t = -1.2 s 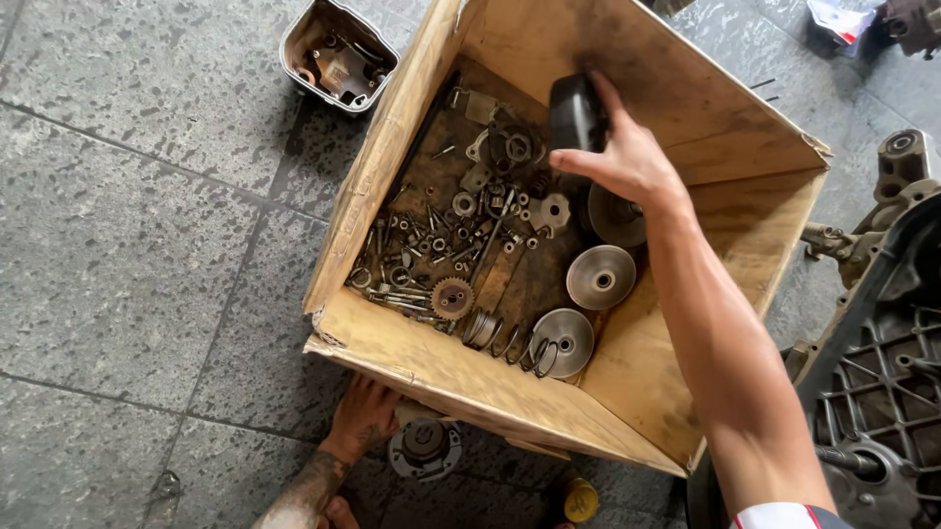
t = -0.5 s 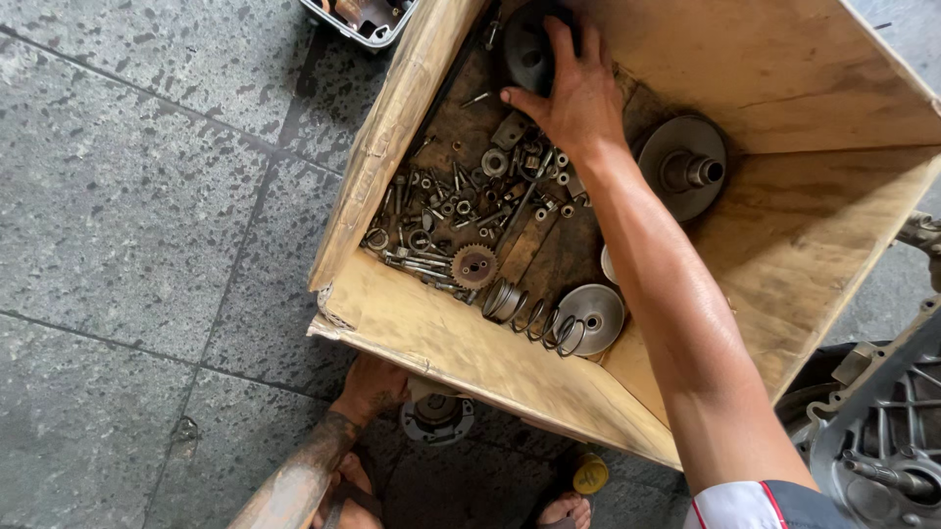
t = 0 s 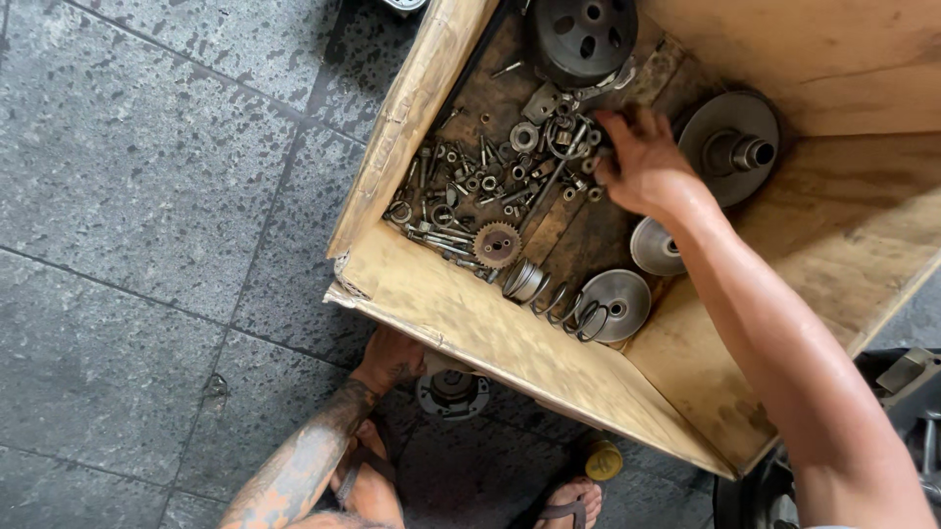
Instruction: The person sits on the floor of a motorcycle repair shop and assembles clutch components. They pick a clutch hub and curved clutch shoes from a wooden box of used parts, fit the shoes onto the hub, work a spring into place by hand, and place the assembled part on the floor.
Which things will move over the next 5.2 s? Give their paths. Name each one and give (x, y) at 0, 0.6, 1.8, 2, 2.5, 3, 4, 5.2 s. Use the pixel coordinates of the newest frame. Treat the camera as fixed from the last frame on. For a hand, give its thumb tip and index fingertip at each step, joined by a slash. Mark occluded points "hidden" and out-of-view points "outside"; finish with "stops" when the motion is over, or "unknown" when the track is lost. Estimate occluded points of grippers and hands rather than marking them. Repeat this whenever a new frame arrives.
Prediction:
small toothed sprocket: (497, 244) (497, 244) (497, 244) (497, 244) (497, 244) (497, 244) (497, 244) (631, 172)
left hand: (432, 364)/(430, 349) (429, 369)/(434, 349) (433, 367)/(449, 329) (435, 369)/(439, 353) (437, 368)/(447, 330) (440, 364)/(455, 328) (438, 367)/(448, 333) (432, 375)/(442, 341)
right hand: (593, 149)/(592, 98) (789, 111)/(779, 90) (733, 137)/(732, 115) (542, 224)/(529, 212) (478, 268)/(454, 254) (520, 176)/(530, 157) (583, 160)/(584, 156) (640, 167)/(652, 148)

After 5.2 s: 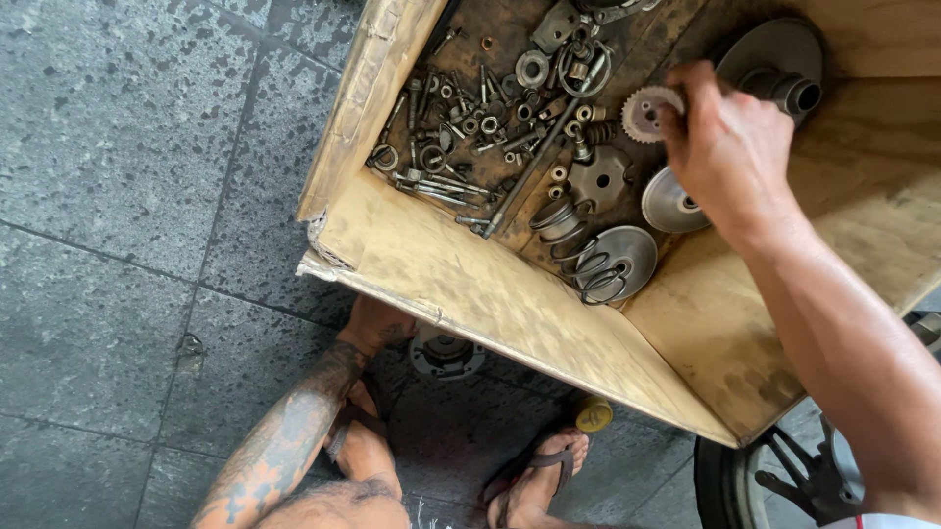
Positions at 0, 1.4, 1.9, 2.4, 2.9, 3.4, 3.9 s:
round metal clutch hub: (447, 351) (448, 323) (451, 324) (451, 324) (451, 326) stops
left hand: (422, 330)/(432, 295) (395, 312)/(400, 299) (421, 339)/(421, 329) (419, 330)/(426, 326) (430, 339)/(411, 307) (418, 324)/(415, 302) (433, 317)/(430, 307)
right hand: (661, 109)/(676, 86) (471, 336)/(476, 323) (436, 356)/(447, 334) (446, 333)/(452, 329) (443, 313)/(456, 313) (426, 315)/(439, 312) (467, 310)/(469, 303)

